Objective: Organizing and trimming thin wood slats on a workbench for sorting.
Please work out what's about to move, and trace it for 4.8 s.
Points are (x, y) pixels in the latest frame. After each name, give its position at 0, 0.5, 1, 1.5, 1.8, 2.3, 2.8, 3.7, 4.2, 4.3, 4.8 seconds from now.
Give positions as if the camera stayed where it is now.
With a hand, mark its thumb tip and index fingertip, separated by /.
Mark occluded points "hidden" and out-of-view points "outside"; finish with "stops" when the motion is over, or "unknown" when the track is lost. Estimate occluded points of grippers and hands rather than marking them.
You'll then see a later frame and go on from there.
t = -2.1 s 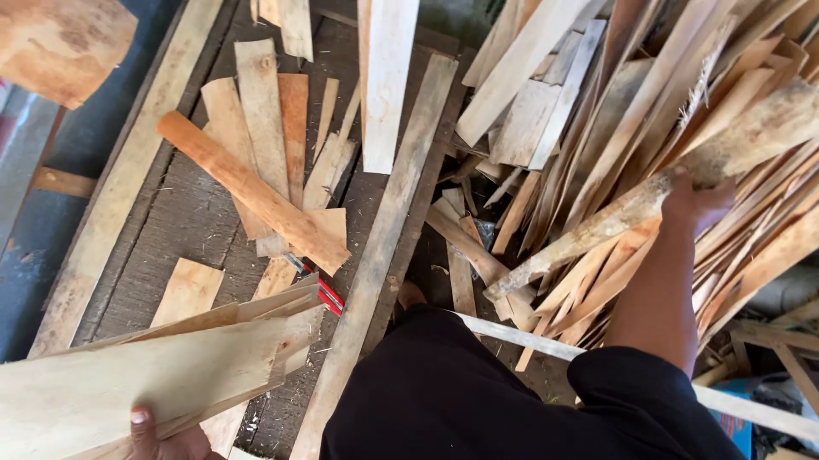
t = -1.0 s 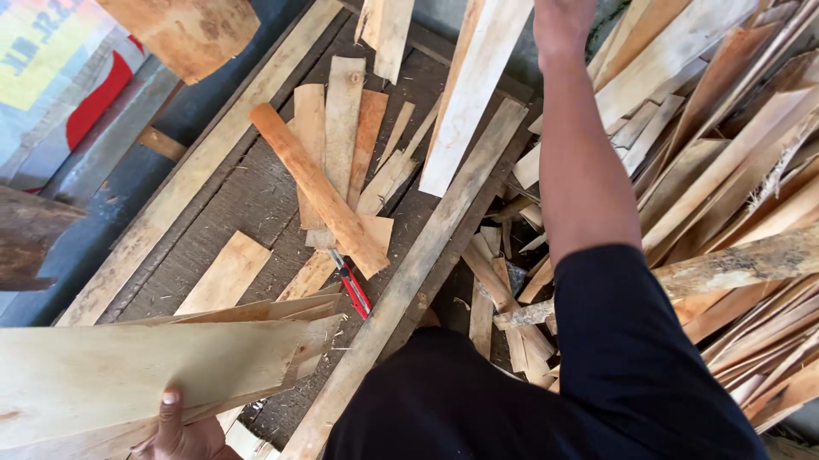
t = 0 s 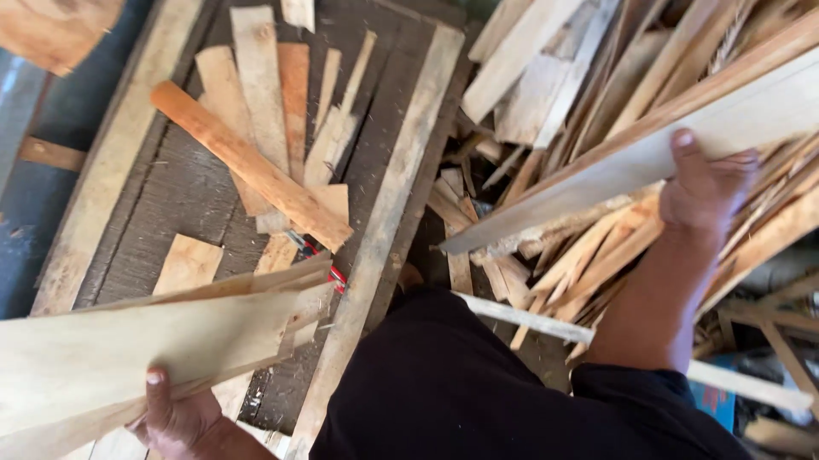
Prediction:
stack of wide pale veneer sheets: (147, 351) (217, 286) (230, 291) (211, 301) (197, 334) (195, 311) (212, 265) (212, 255) (222, 246) (235, 227) (212, 170)
pair of long white and orange slats: (665, 143) (719, 158) (717, 168) (655, 216) stops
bunch of short pale veneer pieces: (537, 100) (537, 100) (537, 100) (537, 100) (585, 89) (592, 70) (576, 56) (587, 72) (565, 90) stops
left hand: (160, 374)/(108, 364) (253, 309)/(204, 282) (277, 314)/(227, 286) (255, 322)/(205, 301) (228, 355)/(200, 343) (231, 336)/(193, 314) (250, 291)/(203, 269) (254, 285)/(212, 263) (266, 275)/(219, 247) (281, 260)/(231, 228) (285, 216)/(244, 183)
right hand: (677, 136)/(725, 107) (613, 190)/(633, 192) (631, 198)/(643, 229) (529, 131)/(596, 114) (525, 107)/(605, 102) (534, 89)/(615, 86) (515, 92)/(596, 71) (515, 123)/(584, 93) (519, 138)/(558, 107) (505, 146)/(526, 122) (382, 217)/(392, 158)

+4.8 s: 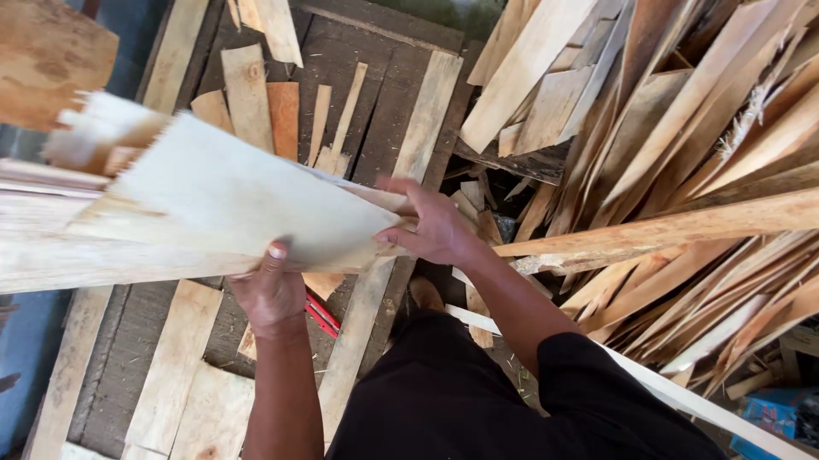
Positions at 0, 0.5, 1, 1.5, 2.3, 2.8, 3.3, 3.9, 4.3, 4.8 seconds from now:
stack of wide pale veneer sheets: (218, 204) (262, 236) (274, 217) (513, 59) (513, 54) (574, 34) (567, 45) (574, 57) (583, 54) (582, 60)
left hand: (284, 244)/(248, 215) (261, 271)/(258, 255) (307, 271)/(289, 246) (458, 116)/(453, 89) (504, 48)/(491, 30) (572, 1)/outside outside outside outside (594, 18)/outside
right hand: (379, 242)/(389, 184) (364, 297)/(381, 252) (359, 293)/(359, 270) (499, 124)/(514, 86) outside (619, 36)/(637, 25) (579, 60)/(618, 24) (527, 143)/(596, 113) (526, 152)/(591, 115) (526, 161)/(591, 126)

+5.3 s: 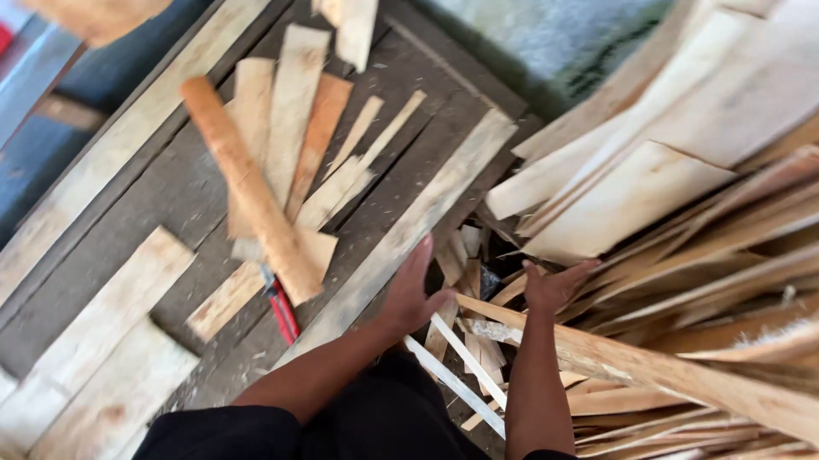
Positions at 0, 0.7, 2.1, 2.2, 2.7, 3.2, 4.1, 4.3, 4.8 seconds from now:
long rounded orange slat: (251, 189) (219, 218) (228, 165) (237, 161) (249, 157) (248, 152) (261, 238) (262, 248) (254, 249)
grey-beige slat with knot: (288, 128) (288, 128) (288, 128) (288, 128) (288, 128) (247, 153) (267, 243) (269, 253) (263, 254)
short reddish-orange slat: (319, 138) (319, 138) (319, 138) (319, 138) (319, 138) (284, 123) hidden hidden hidden
tan curved slat: (252, 128) (252, 128) (252, 128) (252, 128) (252, 128) (252, 128) (264, 214) (271, 219) (266, 204)
left hand: (454, 294)/(425, 238) (204, 457)/outside outside outside outside outside (181, 326)/(156, 308) (208, 326)/(170, 302) (200, 327)/(169, 305)
right hand: (526, 263)/(601, 264) (257, 328)/(246, 295) (210, 282)/(228, 241) (202, 266)/(230, 228) (190, 236)/(238, 201) (195, 232)/(237, 205) (230, 324)/(247, 293) (230, 332)/(244, 301) (219, 342)/(234, 307)

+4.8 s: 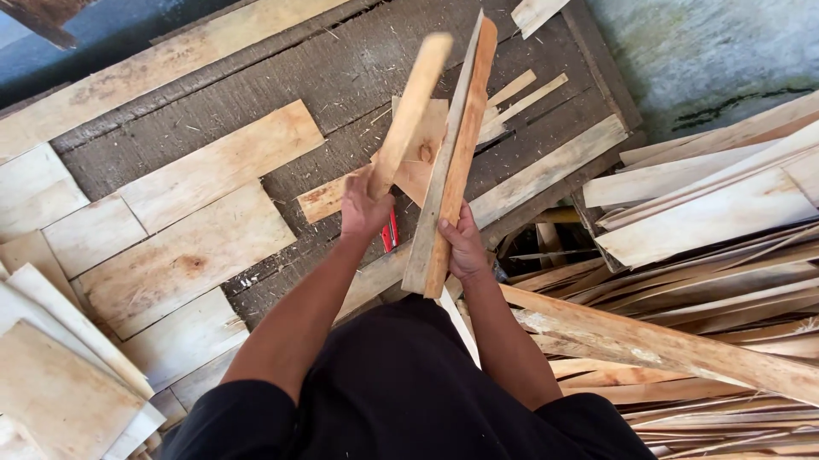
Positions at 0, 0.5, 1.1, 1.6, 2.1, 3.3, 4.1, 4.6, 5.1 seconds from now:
long rounded orange slat: (463, 151) (372, 148) (275, 175) (317, 146) (288, 163) (230, 174) (218, 175) (311, 134) (385, 41)
grey-beige slat with knot: (443, 160) (338, 172) (243, 199) (279, 184) (244, 184) (181, 190) (164, 195) (265, 160) (474, 154)
tan curved slat: (409, 115) (392, 114) (289, 138) (332, 116) (302, 132) (234, 132) (217, 132) (320, 83) hidden
square veneer piece with dark knot: (429, 130) (429, 130) (425, 128) (326, 240) (262, 283) (224, 267) (219, 281) (300, 281) (635, 304)
speckled pale slat: (326, 198) (326, 198) (326, 198) (326, 198) (326, 198) (326, 198) (370, 122) (370, 188) (439, 172)
left hand: (385, 202)/(361, 169) (359, 253)/(354, 240) (296, 288)/(292, 276) (327, 262)/(330, 248) (323, 272)/(315, 257) (289, 282)/(278, 268) (285, 287)/(273, 273) (332, 258)/(327, 243) (397, 271)/(387, 247)
right hand: (440, 221)/(447, 195) (396, 212)/(401, 185) (452, 142)/(457, 141) (374, 232)/(378, 230) (353, 248)/(359, 246) (435, 149)/(427, 117) (411, 121)/(416, 120) (389, 150)/(387, 148) (410, 179)/(441, 144)

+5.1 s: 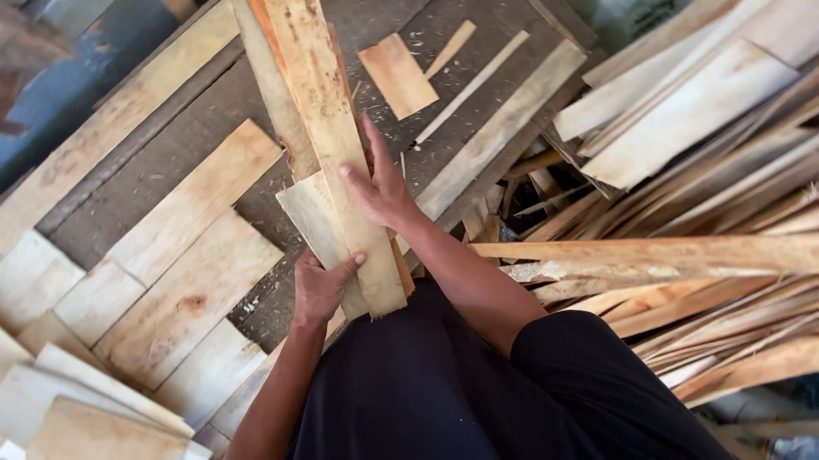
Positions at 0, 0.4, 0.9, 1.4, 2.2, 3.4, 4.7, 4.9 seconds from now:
long rounded orange slat: (269, 32) (392, 23) (568, 48) (800, 63) (797, 51) (721, 46) (745, 64) (745, 64)
grey-beige slat with knot: (284, 115) (368, 83) (522, 53) (818, 59) (813, 33) hidden (758, 36) (758, 36)
square veneer piece with dark knot: (314, 217) (353, 201) (436, 178) (605, 119) (596, 115) (595, 120) (580, 163) (570, 174)
speckled pale slat: (335, 147) (404, 114) (537, 94) (755, 103) (746, 100) (705, 86) (526, 200) (526, 200)
left hand: (363, 256)/(349, 236) (398, 239)/(388, 213) (447, 225)/(430, 184) (415, 224)/(409, 204) (392, 239)/(387, 221) (386, 246)/(381, 229) (360, 263)/(353, 249) (357, 268)/(350, 257)
right hand: (343, 163)/(365, 119) (390, 186)/(407, 134) (470, 200)/(473, 179) (654, 118)/(683, 113) (625, 127)/(647, 117) (621, 122)/(681, 111) (589, 188)/(612, 185) (586, 198)/(592, 196)

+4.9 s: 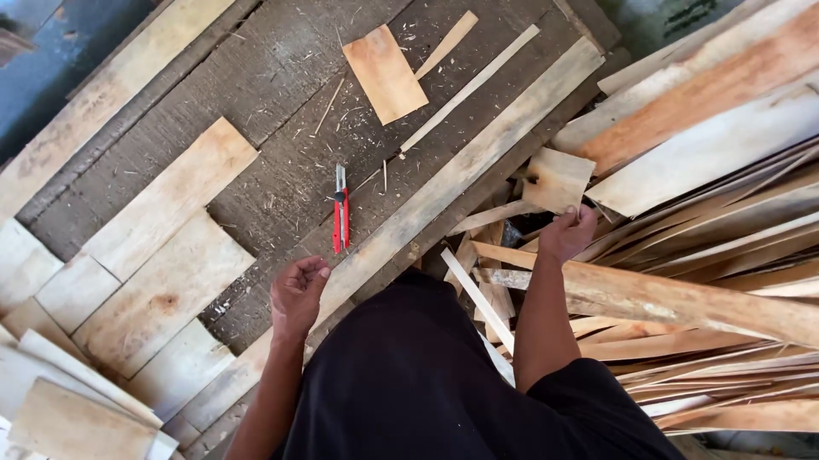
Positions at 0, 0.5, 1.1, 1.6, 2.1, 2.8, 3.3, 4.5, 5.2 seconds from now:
square veneer piece with dark knot: (558, 180) (561, 146) (286, 273) (290, 317) (260, 353) outside outside hidden hidden
wide tan veneer sheet: (77, 425) (77, 425) (77, 425) (77, 425) (77, 425) (77, 425) (77, 425) (113, 437) (214, 371)
left hand: (326, 271)/(320, 260) (326, 277)/(320, 268) (294, 307)/(287, 297) (284, 357)/(280, 350) outside outside outside outside outside
right hand: (572, 207)/(580, 205) (587, 170)/(591, 169) (335, 250)/(331, 242) (314, 297)/(311, 292) (277, 329)/(273, 325) (229, 437)/(227, 431) (228, 425)/(224, 420) (257, 367)/(255, 357) (191, 368)/(177, 353)

